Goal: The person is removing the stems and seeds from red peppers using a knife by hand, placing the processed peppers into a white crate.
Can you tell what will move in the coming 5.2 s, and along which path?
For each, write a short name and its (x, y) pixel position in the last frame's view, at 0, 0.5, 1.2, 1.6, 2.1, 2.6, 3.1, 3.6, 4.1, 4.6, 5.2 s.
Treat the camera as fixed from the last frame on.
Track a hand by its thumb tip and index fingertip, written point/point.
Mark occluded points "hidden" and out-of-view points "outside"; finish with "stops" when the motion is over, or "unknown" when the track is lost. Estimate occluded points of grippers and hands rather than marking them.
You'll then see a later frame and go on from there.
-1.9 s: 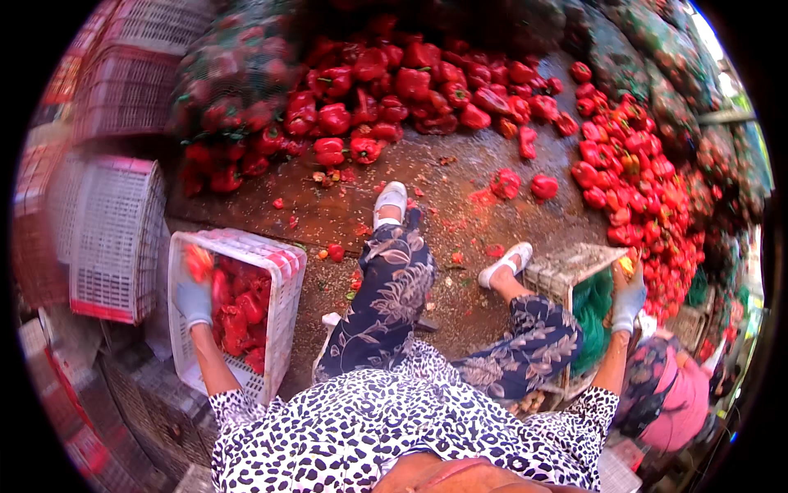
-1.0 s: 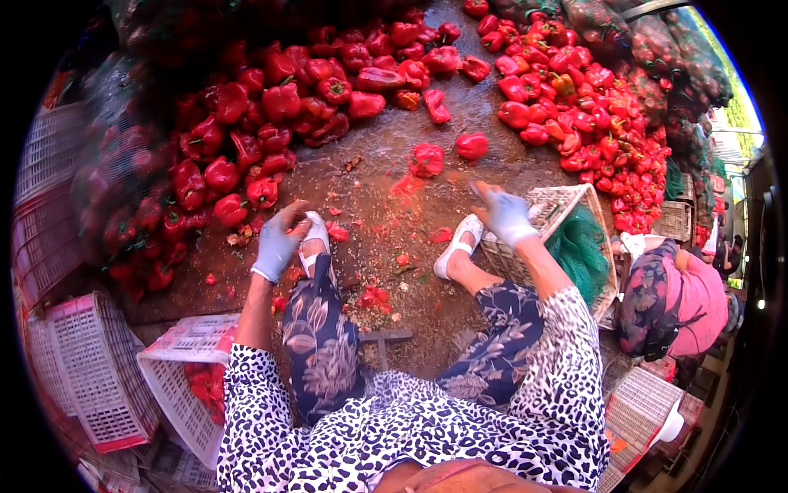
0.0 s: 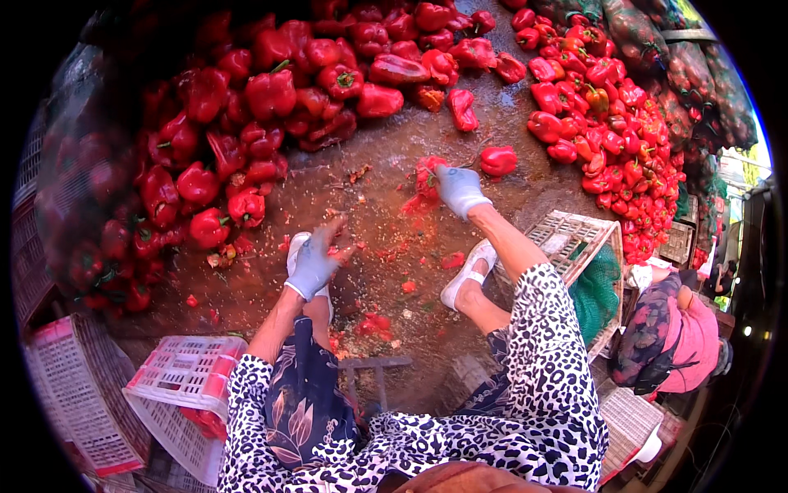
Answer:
curved knife: (433, 196) (385, 225) (398, 240) (570, 265) (522, 222) (487, 194) (458, 164) (489, 180) (600, 396) (605, 325) (491, 187)
red bell pepper: (430, 177) (355, 210) (331, 215) (181, 313) (215, 399) hidden hidden hidden hidden hidden hidden
pepper stem and core: hidden (355, 210) (358, 224) (537, 244) hidden hidden hidden hidden hidden hidden hidden
left hand: (353, 251)/(343, 218) (363, 231)/(341, 183) (325, 225)/(323, 203) (175, 314)/(171, 303) (225, 415)/(217, 406) (183, 373)/(165, 366) (191, 375)/(177, 370) (192, 363)/(179, 360) (194, 351)/(180, 344) (199, 347)/(184, 337) (301, 234)/(293, 212)
right hand: (437, 178)/(441, 174) (368, 211)/(366, 221) (386, 222)/(384, 233) (553, 258)/(552, 261) (575, 397)/(584, 392) (483, 205)/(488, 194) (456, 173)/(462, 170) (490, 191)/(495, 188) (594, 396)/(598, 395) (597, 325)/(595, 318) (499, 151)/(504, 168)

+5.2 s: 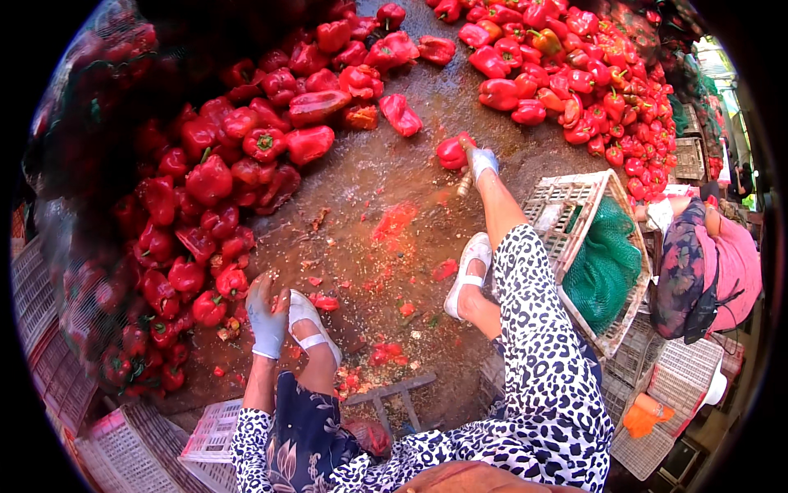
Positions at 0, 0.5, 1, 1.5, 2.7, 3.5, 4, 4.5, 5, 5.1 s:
curved knife: (467, 179) (464, 173) (412, 207) (322, 269) (328, 304) (335, 271) (350, 276) (365, 281) (327, 278) (322, 283)
red bell pepper: (453, 153) (456, 148) (318, 274) (291, 275) (292, 279) (308, 313) (307, 287) (322, 297) (294, 296) (291, 300)
left hand: (283, 293)/(269, 276) (307, 300)/(294, 289) (317, 293)/(310, 258) (308, 288)/(270, 263) (274, 294)/(289, 275) (310, 318)/(304, 289) (307, 302)/(290, 281) (278, 324)/(278, 308) (308, 307)/(303, 283) (304, 307)/(297, 285)
right hand: (459, 140)/(475, 154) (450, 138)/(472, 137) (331, 280)/(311, 238) (318, 280)/(311, 235) (327, 290)/(307, 270) (331, 258)/(307, 249) (309, 301)/(310, 257) (339, 280)/(332, 270) (316, 290)/(316, 274) (315, 295)/(310, 272)

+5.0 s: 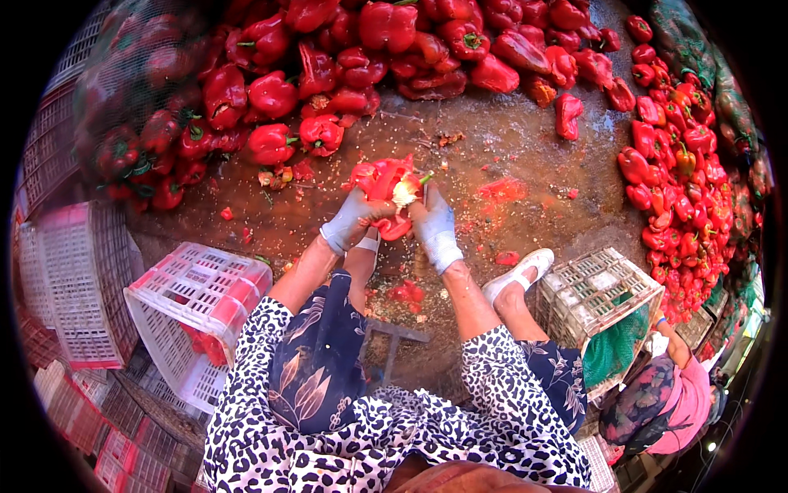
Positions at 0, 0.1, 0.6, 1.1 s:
curved knife: (425, 197) (422, 199) (423, 190) (480, 168)
red bell pepper: (384, 192) (379, 194) (382, 199) (419, 193)
left hand: (392, 212)/(397, 185) (387, 209)/(390, 183) (380, 211)/(381, 191) (410, 206)/(411, 177)
right hand: (409, 201)/(414, 185) (409, 205)/(415, 181) (414, 198)/(419, 192) (465, 173)/(463, 171)

